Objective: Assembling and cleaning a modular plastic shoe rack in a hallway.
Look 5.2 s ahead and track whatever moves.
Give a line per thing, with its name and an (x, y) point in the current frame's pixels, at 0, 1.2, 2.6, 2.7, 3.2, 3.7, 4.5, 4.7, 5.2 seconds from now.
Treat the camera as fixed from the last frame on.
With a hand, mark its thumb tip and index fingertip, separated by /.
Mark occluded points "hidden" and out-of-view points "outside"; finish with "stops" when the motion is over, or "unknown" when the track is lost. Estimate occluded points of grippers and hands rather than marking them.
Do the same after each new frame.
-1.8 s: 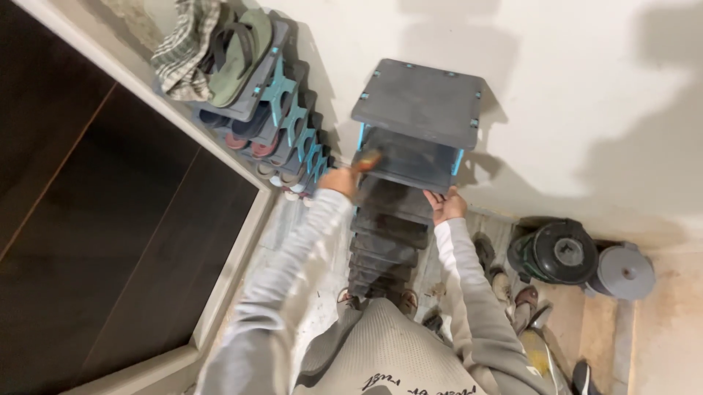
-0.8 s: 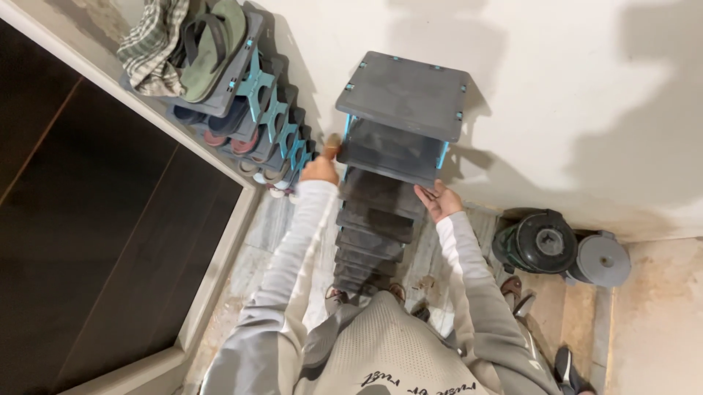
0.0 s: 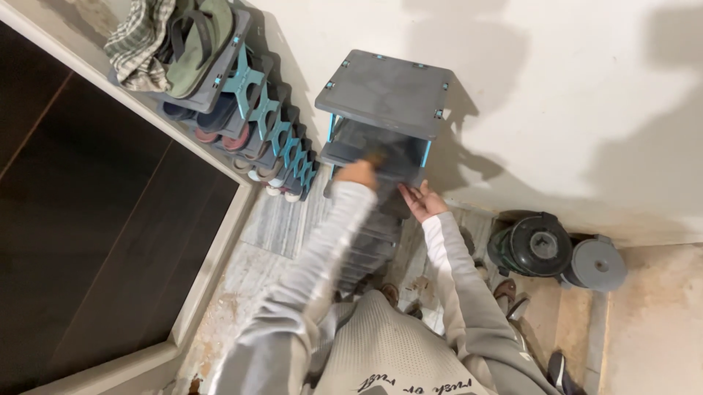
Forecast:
orange scrub brush: (373, 160) (322, 141) (414, 131) hidden hidden hidden hidden hidden hidden
empty grey and blue shoe rack: (371, 170) (375, 168) (385, 163) (388, 163) (384, 163) (378, 171) (390, 164) (386, 164) (375, 159)
left hand: (373, 172)/(369, 173) (333, 157)/(328, 161) (413, 133)/(416, 124) (429, 125)/(432, 112) (434, 114)/(432, 105) (411, 107)/(409, 105) (416, 125)/(419, 132) (419, 134)/(425, 136) (440, 141)/(443, 139)
right hand: (425, 179)/(415, 178) (427, 174)/(422, 177) (441, 162)/(423, 167) (434, 166)/(420, 169) (431, 169)/(428, 171) (423, 170)/(416, 172) (432, 169)/(431, 172) (430, 146)/(458, 138) (436, 122)/(439, 113)

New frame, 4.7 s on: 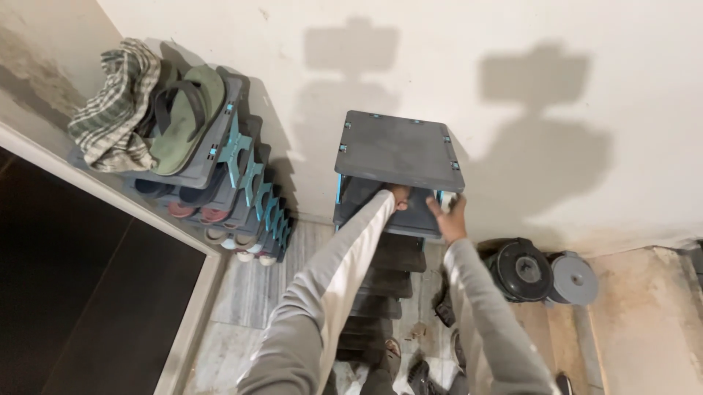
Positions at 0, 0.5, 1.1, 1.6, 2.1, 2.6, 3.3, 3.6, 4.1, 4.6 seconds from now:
orange scrub brush: hidden hidden (428, 198) (415, 192) (421, 184) (434, 171) (431, 172) (429, 172) (417, 168) (433, 168)
empty grey and blue shoe rack: (384, 219) (373, 216) (370, 223) (365, 221) (355, 221) (361, 216) stops
left hand: (408, 186)/(413, 187) (433, 193)/(436, 191) (433, 207)/(436, 195) (430, 212)/(425, 196) (432, 200)/(421, 181) (440, 183)/(435, 169) (436, 157)/(437, 155) (438, 182)/(429, 168) (429, 180)/(413, 159) (443, 183)/(430, 165)
right hand: (428, 200)/(450, 189) (434, 178)/(432, 169) (436, 200)/(442, 174) (444, 181)/(442, 156) (420, 185)/(432, 153) (430, 146)/(432, 163) (441, 151)/(441, 169) (438, 150)/(440, 167) (438, 148)/(438, 163) (441, 145)/(440, 159)

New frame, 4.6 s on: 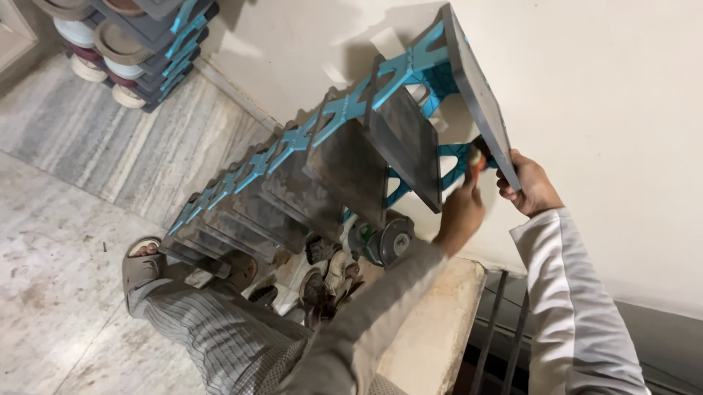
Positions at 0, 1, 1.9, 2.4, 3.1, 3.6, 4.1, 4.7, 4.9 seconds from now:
orange scrub brush: (476, 163) (468, 148) (470, 169) (472, 154) (459, 155) (452, 132) (435, 144) (436, 154) (429, 177)
empty grey and blue shoe rack: (356, 161) (352, 162) (352, 155) (349, 153) (348, 151) (353, 154) (354, 148) (349, 150) (345, 150)
left hand: (477, 185)/(473, 157) (472, 180)/(461, 148) (466, 195)/(465, 161) (470, 178)/(471, 149) (459, 190)/(453, 152) (459, 155)/(444, 124) (437, 139)/(433, 114) (442, 183)/(436, 161) (435, 205)/(428, 179)
right hand: (513, 151)/(499, 163) (509, 147)/(501, 163) (510, 145)/(499, 159) (508, 144)/(499, 159) (506, 142)/(496, 154) (503, 146)/(489, 157) (501, 144)/(488, 157) (498, 145)/(487, 157) (494, 144)/(484, 156)

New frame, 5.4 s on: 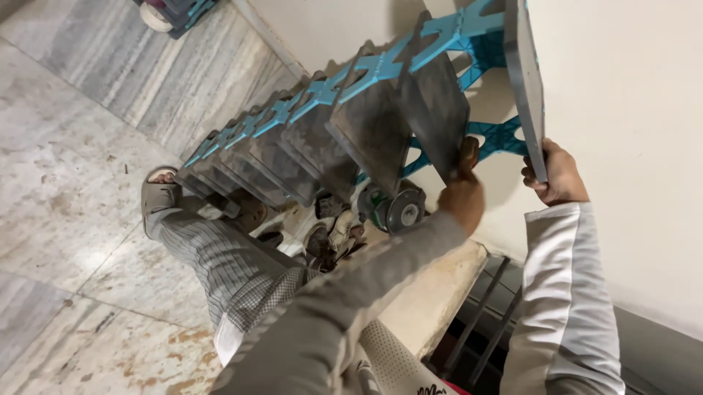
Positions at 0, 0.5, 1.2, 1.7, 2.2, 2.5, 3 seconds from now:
orange scrub brush: (468, 156) (488, 149) (506, 129) (484, 128) (502, 165) (510, 141) (465, 138)
empty grey and blue shoe rack: (376, 126) (370, 135) (378, 133) (390, 128) (412, 129) (463, 108) (463, 108)
left hand: (477, 193)/(469, 170) (499, 179)/(478, 152) (514, 150)/(514, 124) (493, 146)/(490, 123) (486, 193)/(483, 193) (485, 182)/(491, 153) (461, 203)/(481, 172)
right hand: (544, 142)/(532, 151) (534, 154)/(523, 153) (540, 149)/(529, 162) (550, 143)/(538, 155) (576, 148)/(546, 159) (528, 188)/(498, 185) (461, 173)/(439, 173)

